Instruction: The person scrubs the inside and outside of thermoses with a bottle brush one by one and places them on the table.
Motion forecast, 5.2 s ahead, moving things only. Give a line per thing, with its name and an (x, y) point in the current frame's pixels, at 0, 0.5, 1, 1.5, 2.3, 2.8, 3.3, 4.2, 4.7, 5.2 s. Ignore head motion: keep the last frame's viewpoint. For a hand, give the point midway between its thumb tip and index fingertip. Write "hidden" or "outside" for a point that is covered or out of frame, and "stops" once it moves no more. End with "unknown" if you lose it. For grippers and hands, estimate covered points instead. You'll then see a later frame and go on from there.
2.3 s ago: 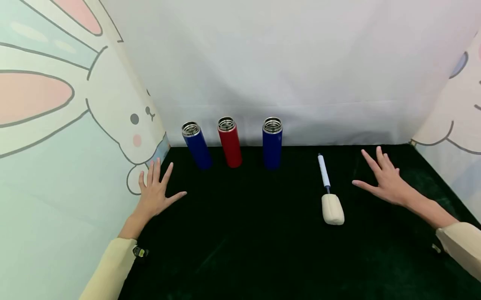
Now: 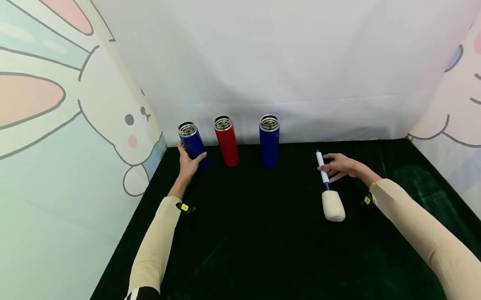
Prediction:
blue thermos: (195, 148) (195, 158) (207, 174) (228, 177) (245, 180) (248, 182) (252, 179) stops
bottle brush with white sponge head: (327, 183) (335, 184) (335, 167) (322, 154) (296, 122) (298, 119) (302, 117) (288, 116) (280, 126) (274, 138)
left hand: (192, 144) (193, 154) (205, 169) (228, 175) (245, 178) (248, 178) stops
right hand: (324, 162) (336, 161) (347, 146) (337, 133) (324, 100) (331, 86) (336, 82) (299, 85) (287, 98) (286, 110)

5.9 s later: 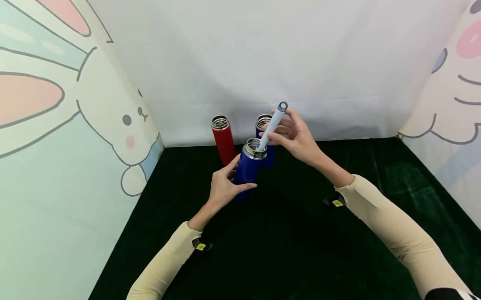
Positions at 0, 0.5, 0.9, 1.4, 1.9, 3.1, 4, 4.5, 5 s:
bottle brush with white sponge head: (264, 142) (270, 140) (271, 137) (276, 133) (279, 127) (275, 132) (268, 140) (266, 143) (269, 134)
right hand: (271, 120) (287, 105) (290, 98) (299, 95) (305, 86) (298, 99) (277, 118) (279, 114) (289, 100)

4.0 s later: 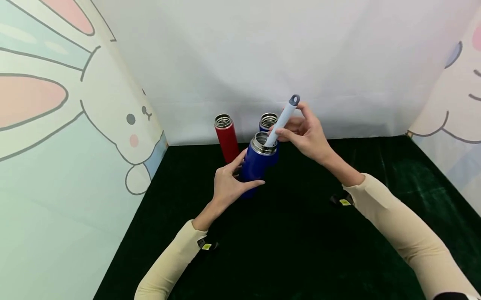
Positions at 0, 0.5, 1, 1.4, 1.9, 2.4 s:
blue thermos: (256, 164) (254, 165) (250, 163) (247, 162) (244, 157) (250, 156)
bottle brush with white sponge head: (271, 140) (269, 143) (272, 134) (278, 129) (279, 122) (266, 134)
left hand: (256, 164) (252, 169) (248, 166) (245, 164) (242, 161) (250, 157)
right hand: (280, 117) (282, 113) (293, 99) (303, 96) (306, 91) (277, 108)

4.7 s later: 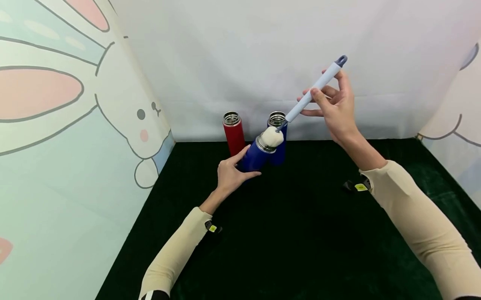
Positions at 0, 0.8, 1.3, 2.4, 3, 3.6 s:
bottle brush with white sponge head: (295, 112) (288, 122) (285, 126) (279, 127) (294, 119) (307, 111)
right hand: (320, 76) (307, 90) (302, 95) (303, 94) (326, 85) (348, 74)

